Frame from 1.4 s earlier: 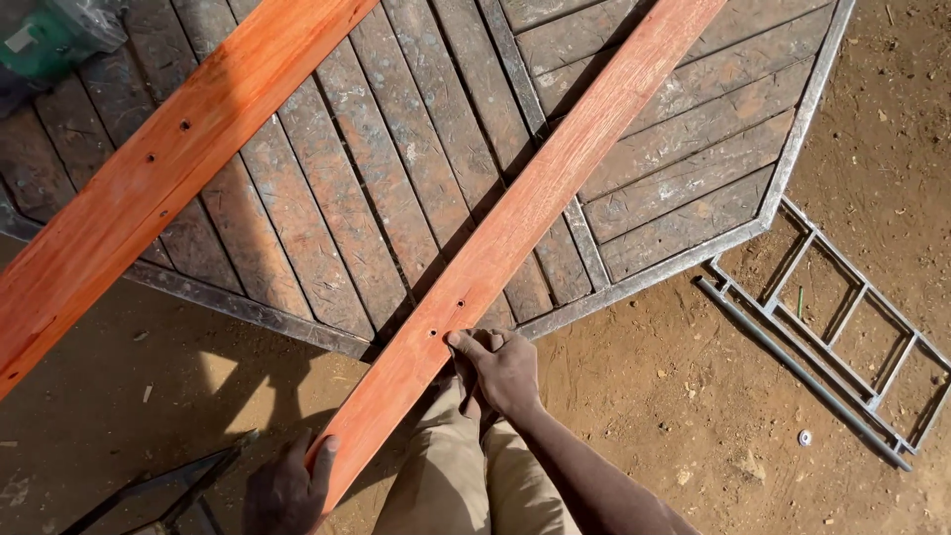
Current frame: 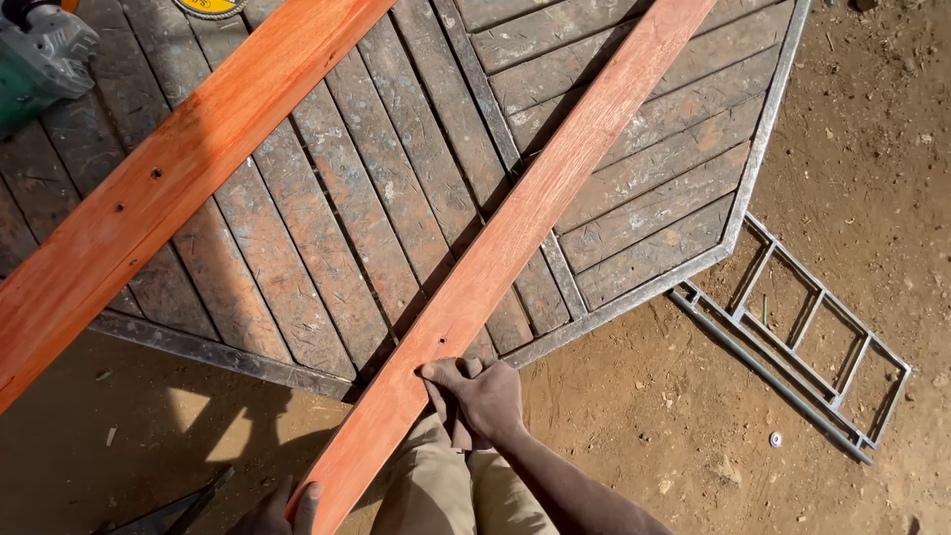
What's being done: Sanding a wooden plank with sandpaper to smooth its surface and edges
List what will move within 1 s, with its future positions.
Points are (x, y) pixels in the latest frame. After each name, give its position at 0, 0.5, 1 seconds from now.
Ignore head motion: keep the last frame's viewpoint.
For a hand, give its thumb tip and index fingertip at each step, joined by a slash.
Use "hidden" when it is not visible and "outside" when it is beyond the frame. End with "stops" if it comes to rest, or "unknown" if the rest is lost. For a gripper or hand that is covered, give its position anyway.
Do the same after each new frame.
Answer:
pale pink wooden plank: (538, 201) (562, 175) (593, 141)
worn brownish sandpaper piece: (455, 409) (578, 294) (662, 425)
right hand: (424, 369)/(484, 390) (578, 257)/(586, 280) (691, 402)/(683, 377)

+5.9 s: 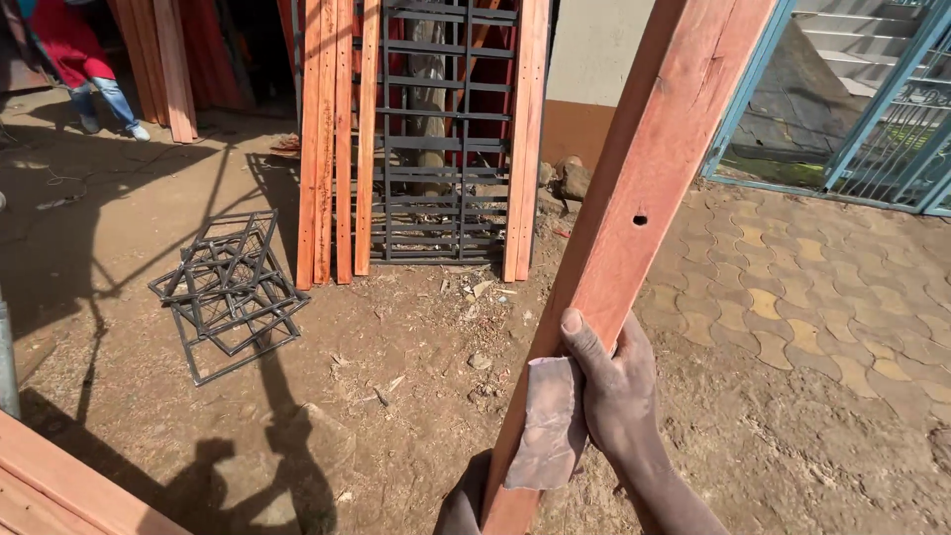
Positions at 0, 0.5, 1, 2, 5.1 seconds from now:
pale pink wooden plank: (612, 253) (574, 119) (477, 132) (505, 100) hidden
worn brownish sandpaper piece: (545, 424) (566, 201) (504, 118) (507, 89) (514, 179)
right hand: (570, 326)/(562, 312) (560, 144)/(569, 147) (496, 86)/(511, 89) (497, 75)/(516, 72) (503, 161)/(503, 170)

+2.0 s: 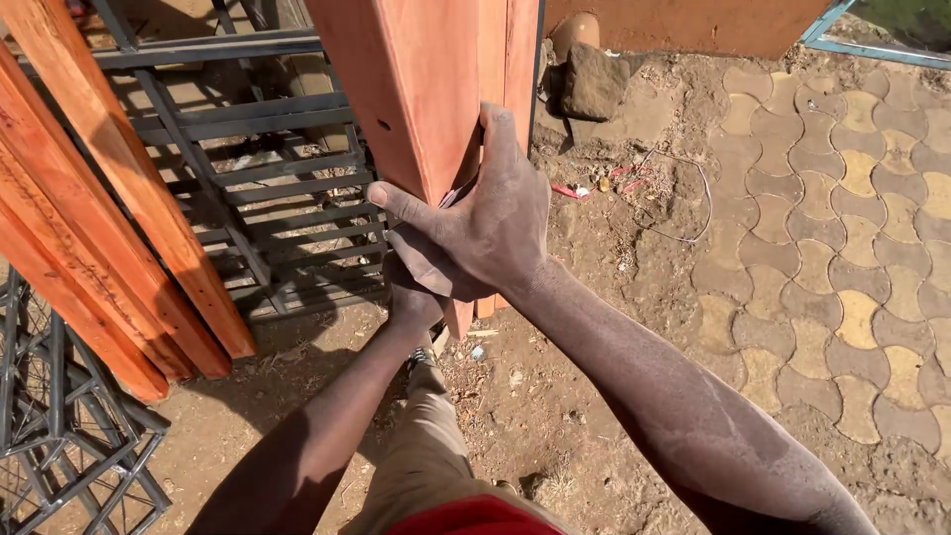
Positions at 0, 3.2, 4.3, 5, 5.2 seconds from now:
worn brownish sandpaper piece: (431, 265) (487, 495) outside outside hidden
left hand: (451, 385)/(450, 364) (488, 525)/(489, 519) outside unknown
right hand: (373, 204)/(468, 134) (450, 458)/(453, 449) outside unknown

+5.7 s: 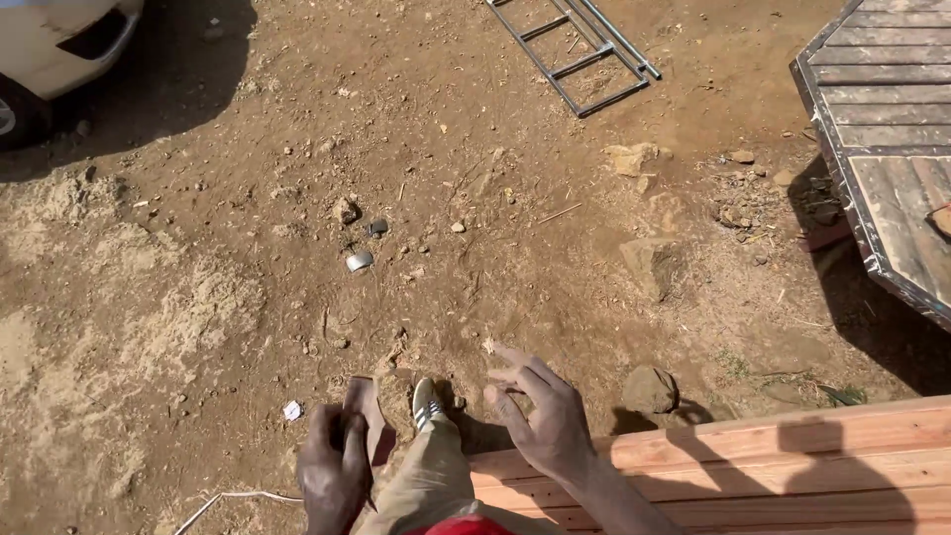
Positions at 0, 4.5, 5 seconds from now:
bright orange wooden plank: (942, 221) outside outside
worn brownish sandpaper piece: (367, 416) outside outside
right hand: (490, 391)/(495, 384) outside outside

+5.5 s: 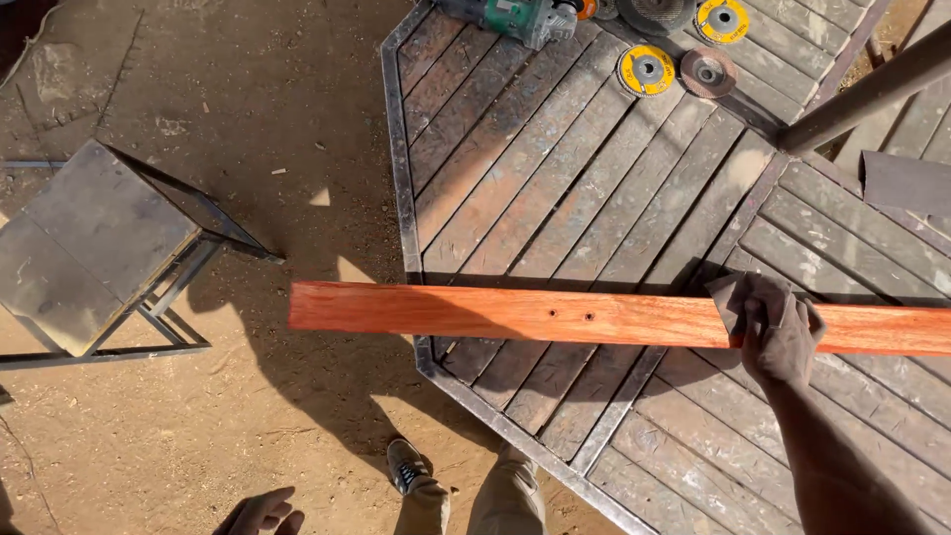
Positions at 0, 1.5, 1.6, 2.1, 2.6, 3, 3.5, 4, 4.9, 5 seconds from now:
bright orange wooden plank: (758, 325) (904, 323) (902, 334) (846, 340) (843, 337) (878, 349) (908, 341) (906, 344) (897, 337) (895, 336)
worn brownish sandpaper piece: (747, 302) (917, 308) outside (720, 328) (713, 324) (757, 326) (795, 324) (794, 333) (845, 317) (778, 319)
left hand: (295, 516)/(290, 488) (455, 264)/(403, 285) (454, 264)/(406, 285) (448, 266)/(393, 281) (445, 273)/(404, 280) (435, 281)/(379, 294) (442, 278)/(402, 286) (442, 277)/(390, 284) (443, 276)/(400, 287) (442, 277)/(400, 287)
right hand: (754, 305)/(753, 291) (928, 314)/(939, 304) outside (687, 341)/(715, 350) (681, 349)/(686, 309) (747, 365)/(743, 322) (781, 348)/(777, 327) (752, 338)/(765, 330) (837, 323)/(844, 349) (769, 319)/(778, 317)

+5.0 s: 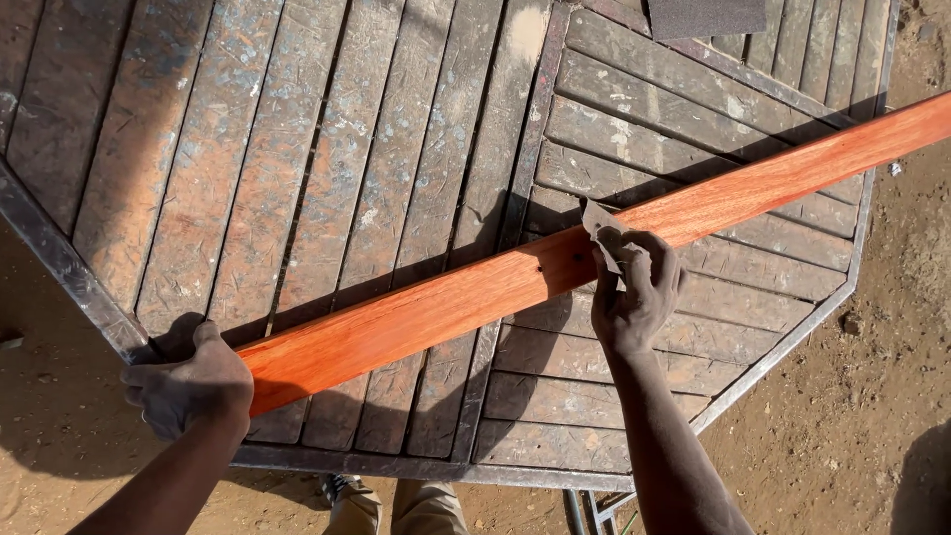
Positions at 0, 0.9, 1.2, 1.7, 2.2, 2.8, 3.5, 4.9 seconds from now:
bright orange wooden plank: (716, 202) (707, 210) (706, 212) (696, 220) (679, 225) (551, 264) (519, 262) (538, 278)
worn brownish sandpaper piece: (606, 242) (551, 286) (560, 296) (505, 304) (270, 384) (510, 287) (141, 413) (251, 371)
left hand: (202, 333)/(141, 377) (195, 349)/(133, 379) (189, 357)/(128, 365) (187, 330)/(175, 352) (201, 351)/(141, 369) (216, 458)/(170, 354) (237, 429)/(202, 374) (215, 403)/(188, 358)
right hand: (597, 245)/(606, 239) (528, 323)/(540, 268) (543, 311)/(547, 281) (473, 324)/(490, 286) (355, 378)/(336, 329) (492, 300)/(492, 271) (95, 472)/(117, 406) (209, 394)/(225, 351)

